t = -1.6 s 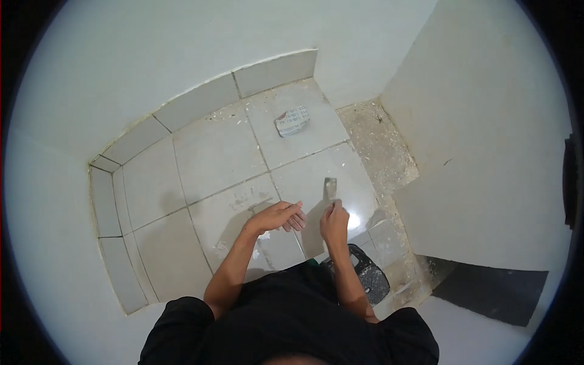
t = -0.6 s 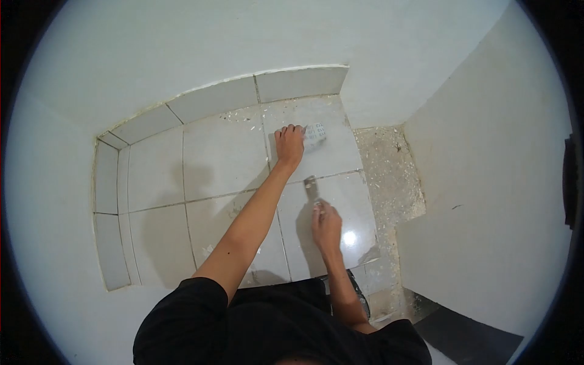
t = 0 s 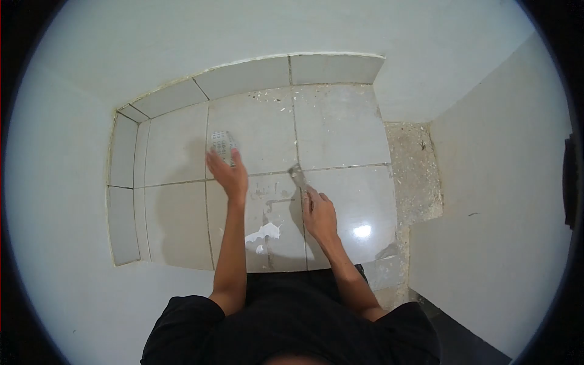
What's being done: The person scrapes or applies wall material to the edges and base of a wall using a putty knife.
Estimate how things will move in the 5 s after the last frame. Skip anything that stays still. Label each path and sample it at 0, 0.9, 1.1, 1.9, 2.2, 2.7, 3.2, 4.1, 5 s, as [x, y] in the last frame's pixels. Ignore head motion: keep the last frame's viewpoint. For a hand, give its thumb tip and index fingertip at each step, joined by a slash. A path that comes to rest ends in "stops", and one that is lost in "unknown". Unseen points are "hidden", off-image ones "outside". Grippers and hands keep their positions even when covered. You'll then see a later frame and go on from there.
metal putty knife: [301, 183] [361, 195] [370, 183] [381, 192] [374, 192] [340, 219] [345, 245] [356, 259] [330, 195]
left hand: [236, 151]/[219, 149] [353, 207]/[351, 227] [364, 213]/[359, 234] [353, 209]/[350, 229] [353, 220]/[350, 235] [318, 188]/[325, 200] [304, 226]/[312, 236] [280, 251]/[288, 258] [273, 208]/[283, 216]
right hand: [313, 196]/[314, 186] [365, 205]/[372, 205] [381, 188]/[379, 190] [394, 189]/[400, 188] [385, 188]/[388, 187] [356, 212]/[356, 212] [355, 241]/[361, 240] [347, 253]/[355, 253] [326, 190]/[333, 191]

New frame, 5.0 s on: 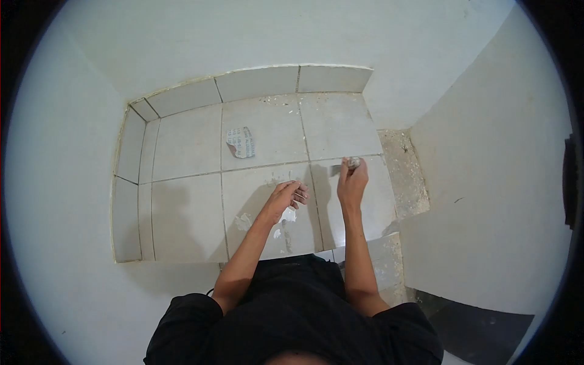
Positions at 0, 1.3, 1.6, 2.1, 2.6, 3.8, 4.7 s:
metal putty knife: [346, 166] [323, 140] [325, 124] [320, 142] [312, 147] [311, 146] [315, 129]
left hand: [298, 182]/[305, 190] [304, 148]/[311, 154] [301, 146]/[308, 151] [305, 151]/[313, 160] [310, 154]/[313, 165] [313, 159]/[312, 161] [309, 149]/[314, 155]
right hand: [343, 161]/[348, 163] [337, 130]/[339, 134] [330, 118]/[330, 122] [325, 150]/[328, 146] [311, 165]/[317, 153] [310, 166]/[316, 149] [321, 127]/[322, 131]

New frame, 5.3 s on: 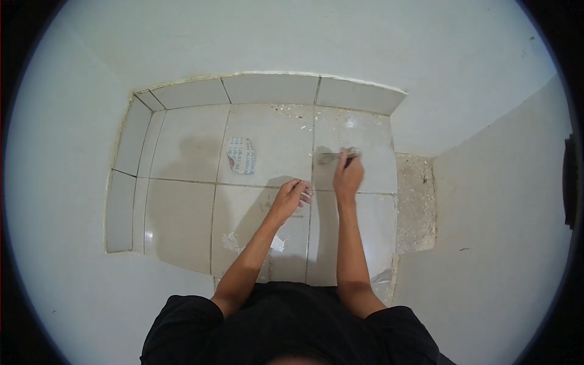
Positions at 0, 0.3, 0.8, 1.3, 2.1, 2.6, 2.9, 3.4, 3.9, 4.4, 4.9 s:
metal putty knife: [339, 156] [327, 162] [348, 148] [354, 140] [320, 163] [314, 169] [312, 157] [312, 158] [313, 164] [321, 152] [345, 129]
left hand: [303, 182]/[310, 188] [304, 182]/[311, 187] [302, 180]/[309, 184] [296, 165]/[303, 169] [301, 172]/[308, 178] [314, 179]/[319, 187] [312, 166]/[317, 175] [312, 166]/[318, 175] [314, 173]/[321, 181] [299, 163]/[310, 171] [300, 158]/[311, 167]
right hand: [343, 150]/[347, 152] [339, 157]/[341, 162] [343, 145]/[349, 148] [351, 137]/[355, 140] [319, 167]/[326, 164] [307, 196]/[319, 178] [303, 186]/[315, 169] [303, 184]/[316, 168] [307, 189]/[319, 173] [331, 144]/[334, 149] [338, 127]/[344, 129]

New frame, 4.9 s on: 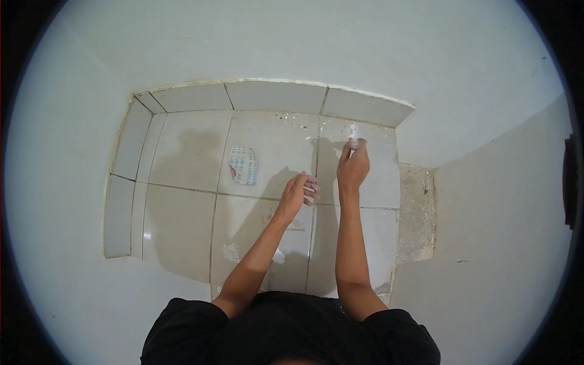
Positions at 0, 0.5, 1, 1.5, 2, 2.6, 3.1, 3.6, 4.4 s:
metal putty knife: [352, 144] [307, 125] [320, 103] [363, 119] [385, 125] [388, 129] [402, 140] [349, 134] [319, 132]
left hand: [304, 173]/[315, 182] [293, 160]/[304, 166] [287, 129]/[299, 134] [298, 132]/[310, 139] [322, 134]/[331, 142] [355, 138]/[362, 148] [362, 142]/[366, 152] [342, 148]/[349, 156] [302, 145]/[318, 152]
right hand: [345, 143]/[351, 144] [314, 117]/[317, 123] [312, 101]/[320, 103] [361, 110]/[365, 115] [384, 116]/[382, 125] [397, 125]/[393, 133] [410, 139]/[404, 146] [361, 131]/[357, 137] [329, 126]/[333, 130]

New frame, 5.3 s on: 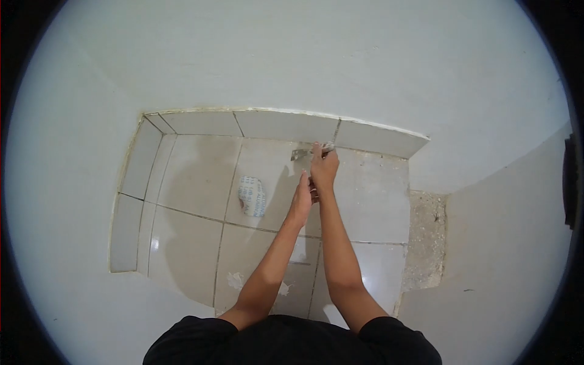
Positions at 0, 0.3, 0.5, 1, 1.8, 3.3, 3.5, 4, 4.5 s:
metal putty knife: [312, 152] [340, 142] [320, 142] [316, 151] [306, 158] [367, 175] [360, 179] [360, 168] [362, 175]
left hand: [303, 172]/[322, 179] [307, 163]/[323, 171] [309, 156]/[323, 163] [314, 163]/[325, 166] [296, 171]/[309, 172] [346, 179]/[348, 183] [354, 183]/[355, 186] [372, 178]/[360, 176] [378, 184]/[364, 179]
right hand: [323, 146]/[326, 149] [335, 138]/[340, 140] [325, 138]/[327, 141] [331, 147]/[328, 151] [315, 161]/[311, 162] [374, 182]/[372, 186] [360, 186]/[363, 189] [358, 175]/[359, 182] [363, 179]/[364, 185]

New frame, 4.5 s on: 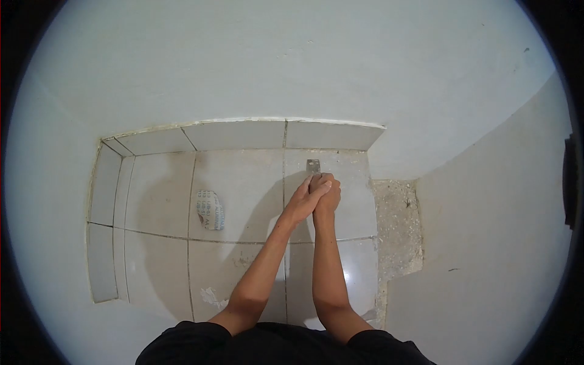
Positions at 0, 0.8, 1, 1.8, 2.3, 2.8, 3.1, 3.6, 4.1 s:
metal putty knife: [315, 174] [313, 162] [314, 167] [305, 170] [297, 165] [290, 180] [290, 173] [297, 168] [294, 166]
left hand: [330, 183]/[318, 178] [322, 166]/[324, 171] [323, 168]/[325, 169] [317, 182]/[316, 183] [307, 178]/[307, 179] [300, 194]/[293, 187] [302, 192]/[292, 181] [312, 189]/[300, 181] [294, 182]/[297, 181]
right hand: [317, 178]/[319, 184] [315, 167]/[318, 169] [315, 168]/[319, 170] [306, 179]/[309, 185] [300, 172]/[301, 178] [291, 182]/[291, 189] [291, 175]/[292, 179] [311, 171]/[311, 173] [304, 170]/[304, 173]

